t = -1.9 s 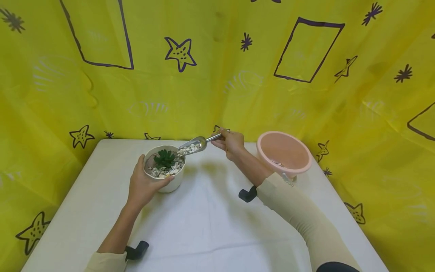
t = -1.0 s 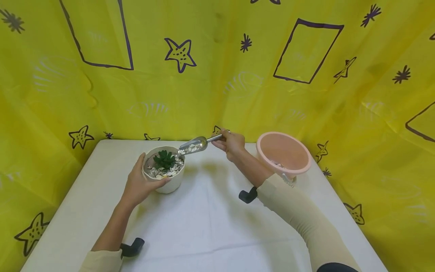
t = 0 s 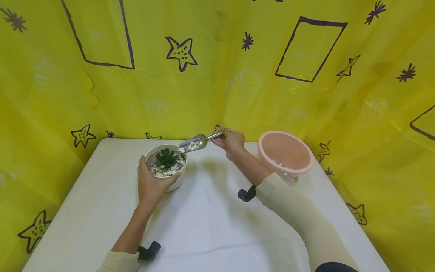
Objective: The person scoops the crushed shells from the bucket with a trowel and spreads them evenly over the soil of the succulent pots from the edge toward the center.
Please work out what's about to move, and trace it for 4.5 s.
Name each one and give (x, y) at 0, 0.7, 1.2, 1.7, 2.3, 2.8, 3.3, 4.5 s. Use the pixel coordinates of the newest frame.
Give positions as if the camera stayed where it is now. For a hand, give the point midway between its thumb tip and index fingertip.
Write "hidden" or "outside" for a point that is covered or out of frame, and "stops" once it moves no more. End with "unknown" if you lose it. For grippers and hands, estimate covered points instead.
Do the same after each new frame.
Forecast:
metal scoop trowel: (198, 141) (201, 142) (201, 142) (202, 141) (202, 141) (202, 140) (201, 140) (211, 136)
right hand: (223, 128) (225, 128) (225, 127) (226, 128) (226, 127) (225, 125) (223, 123) (237, 122)

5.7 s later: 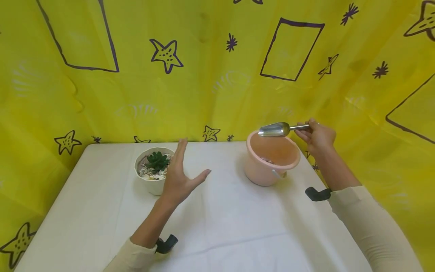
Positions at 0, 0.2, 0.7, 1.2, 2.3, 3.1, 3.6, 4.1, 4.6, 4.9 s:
metal scoop trowel: (280, 129) (282, 133) (278, 139) (273, 143) (270, 152) (272, 154) (275, 156) (277, 158) stops
left hand: (200, 155) (216, 155) (244, 155) (260, 154) stops
right hand: (312, 119) (312, 122) (304, 125) (294, 127) (275, 138) (277, 139) (278, 139) (281, 140) (286, 146) (286, 146)

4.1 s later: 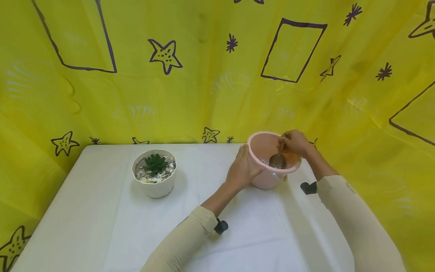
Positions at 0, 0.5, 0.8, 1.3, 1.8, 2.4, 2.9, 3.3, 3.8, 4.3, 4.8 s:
metal scoop trowel: (278, 160) (278, 163) (278, 163) (273, 164) (271, 163) (268, 162) (265, 161) (264, 161) (264, 161) (264, 159) (265, 157)

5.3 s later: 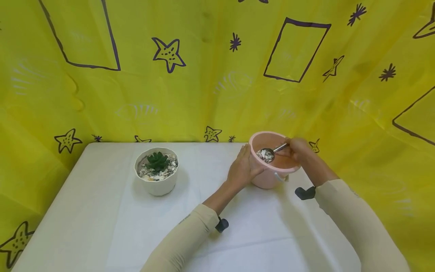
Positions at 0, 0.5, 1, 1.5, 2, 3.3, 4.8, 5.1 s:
metal scoop trowel: (268, 154) (269, 152) (270, 149) (273, 147) (277, 144) (280, 143) (214, 135) (206, 139)
left hand: (260, 156) (261, 155) (261, 155) (261, 155) (261, 155) (258, 156) (168, 161) (158, 166)
right hand: (286, 141) (290, 139) (294, 140) (297, 140) (300, 139) (304, 140) (238, 125) (229, 128)

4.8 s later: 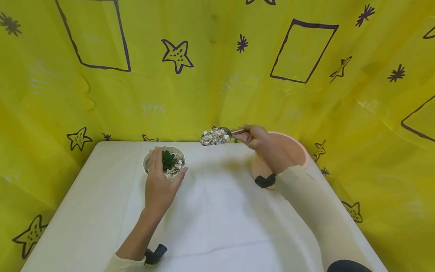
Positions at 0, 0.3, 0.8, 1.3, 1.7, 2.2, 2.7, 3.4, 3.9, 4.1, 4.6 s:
metal scoop trowel: (220, 135) (212, 139) (200, 146) (198, 148) (198, 147) (197, 146) (197, 145) (198, 142) stops
left hand: (176, 160) (165, 164) (163, 166) (164, 167) stops
right hand: (244, 125) (235, 128) (222, 134) (220, 135) (219, 133) (218, 132) (219, 131) (221, 129) stops

